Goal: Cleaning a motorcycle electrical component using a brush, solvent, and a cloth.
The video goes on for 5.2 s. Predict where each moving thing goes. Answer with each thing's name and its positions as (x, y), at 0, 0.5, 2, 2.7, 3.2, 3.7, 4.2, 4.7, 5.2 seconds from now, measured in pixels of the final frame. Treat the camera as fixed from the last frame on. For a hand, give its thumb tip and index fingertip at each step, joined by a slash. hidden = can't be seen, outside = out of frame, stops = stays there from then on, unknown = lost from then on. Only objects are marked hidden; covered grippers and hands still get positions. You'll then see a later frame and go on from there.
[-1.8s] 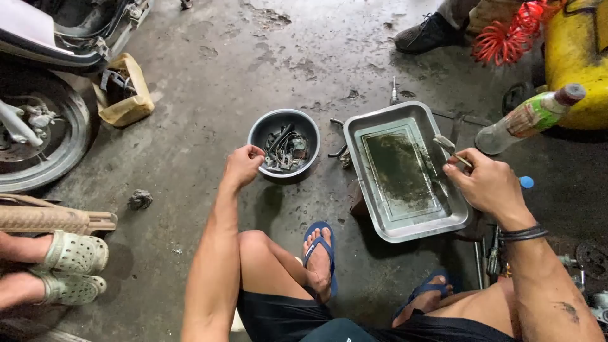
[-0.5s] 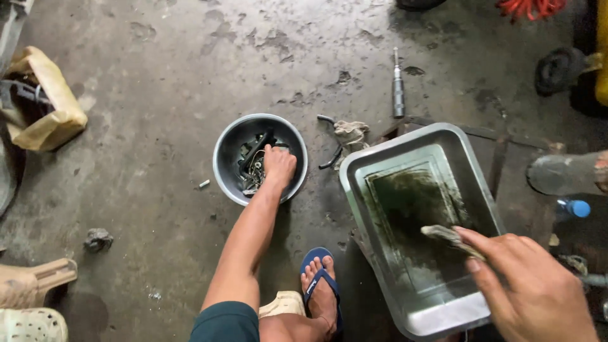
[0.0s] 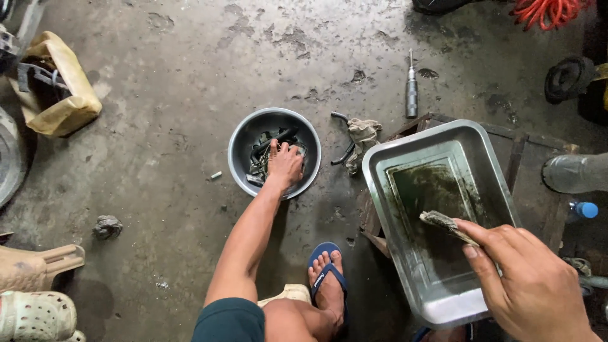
small worn cleaning brush: (454, 229) (489, 271) (582, 204) (569, 198) stops
brown ignition coil with wires: (291, 151) (266, 151) (239, 163) (225, 160) (226, 163) (234, 167) (225, 166) stops
left hand: (297, 168)/(295, 162) (294, 157)/(285, 140) (237, 161)/(229, 148) (218, 157)/(218, 142) (216, 159)/(216, 142) (219, 161)/(217, 142) (209, 159)/(210, 149) (212, 163)/(211, 152) (235, 162)/(213, 145)
right hand: (473, 251)/(463, 224) (508, 301)/(498, 265) (593, 234)/(593, 208) (583, 228)/(580, 203) stops

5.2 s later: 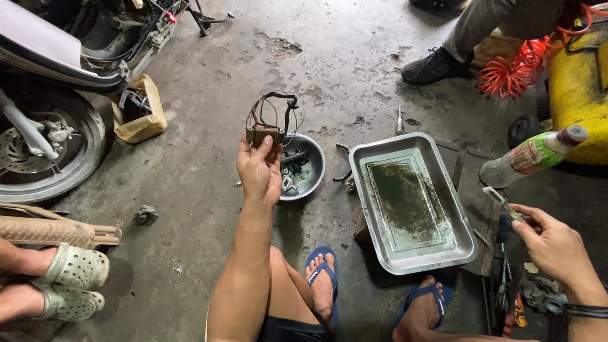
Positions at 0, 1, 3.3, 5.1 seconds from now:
small worn cleaning brush: (507, 207) (526, 203) (575, 339) outside
left hand: (267, 142)/(255, 131) (254, 134)/(252, 127) (263, 133)/(264, 127) (251, 135)/(257, 131)
right hand: (520, 228)/(517, 212) (524, 220)/(527, 209) outside outside

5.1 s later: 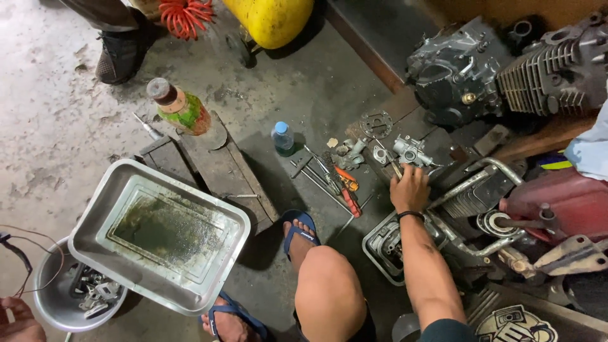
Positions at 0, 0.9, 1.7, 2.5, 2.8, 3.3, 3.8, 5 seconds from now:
small worn cleaning brush: (395, 168) (377, 196) stops
brown ignition coil with wires: hidden outside (60, 245) outside outside outside (122, 199) (150, 205)
clear blue-capped bottle of green solvent: (283, 140) (290, 137) (249, 156) (216, 203) (232, 196) (231, 203) (231, 236) (214, 242)
left hand: outside outside (64, 257)/(47, 230) outside outside outside (124, 197)/(113, 193) (172, 208)/(129, 197)
right hand: (395, 176)/(404, 166) (285, 138)/(299, 118) (263, 83)/(255, 61) (185, 169)/(201, 126) (203, 157)/(219, 123) (201, 162)/(218, 128) (195, 214)/(207, 173) (186, 242)/(201, 206)

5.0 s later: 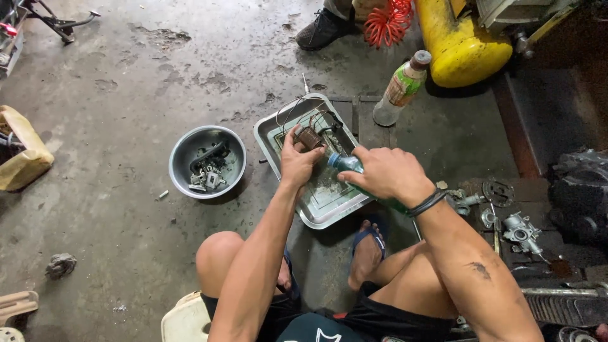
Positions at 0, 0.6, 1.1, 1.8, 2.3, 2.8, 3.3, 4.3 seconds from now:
left hand: (325, 149)/(296, 125) (307, 136)/(305, 135) (317, 139)/(309, 137) (318, 145)/(306, 135) (322, 152)/(311, 141) (323, 153)/(319, 138) (321, 154)/(319, 141) (314, 153)/(312, 144)

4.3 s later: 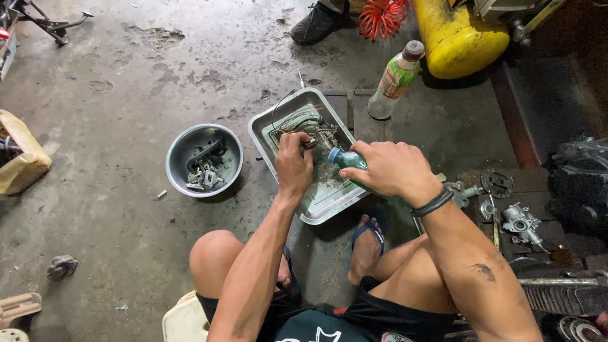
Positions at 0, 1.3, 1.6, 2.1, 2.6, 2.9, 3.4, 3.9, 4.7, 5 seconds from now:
brown ignition coil with wires: (306, 143) (305, 140) (305, 140) (305, 137) (280, 118) (280, 119) (292, 125) (294, 127) (294, 104) (307, 114)
left hand: (311, 150)/(309, 141) (307, 151)/(308, 148) (307, 150)/(309, 147) (310, 146)/(310, 128) (291, 122)/(277, 108) (278, 119)/(265, 107) (289, 123)/(281, 116) (289, 121)/(283, 113) (302, 114)/(290, 93) (311, 127)/(305, 115)

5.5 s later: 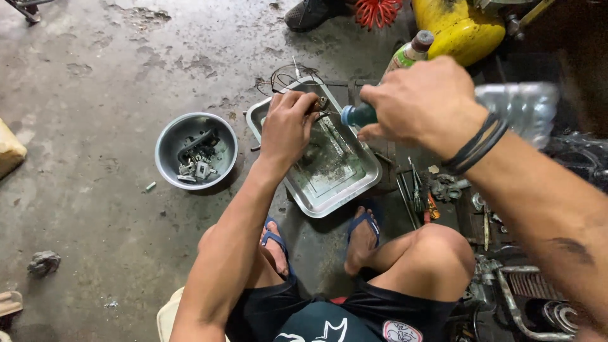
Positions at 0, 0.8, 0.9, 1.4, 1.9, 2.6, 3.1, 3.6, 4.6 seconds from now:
brown ignition coil with wires: (313, 104) (313, 107) (313, 106) (311, 107) (313, 109) (311, 119) (313, 124) stops
clear blue-capped bottle of green solvent: (451, 116) (450, 105) (448, 105) (450, 100) (441, 103) (444, 98) (438, 99) (441, 103) (446, 123)
left hand: (314, 113)/(315, 97) (315, 113)/(317, 102) (312, 113)/(315, 106) (306, 114)/(315, 98) (302, 113)/(304, 103) (302, 123)/(303, 116) (304, 124)/(303, 120) (308, 127)/(306, 122) (313, 130)/(306, 129)
right hand: (367, 135)/(388, 101) (359, 134)/(385, 105) (358, 134)/(382, 104) (355, 138)/(377, 108) (350, 136)/(371, 104) (353, 135)/(374, 105) (349, 132)/(372, 106) (355, 141)/(377, 112) (366, 140)/(383, 115)

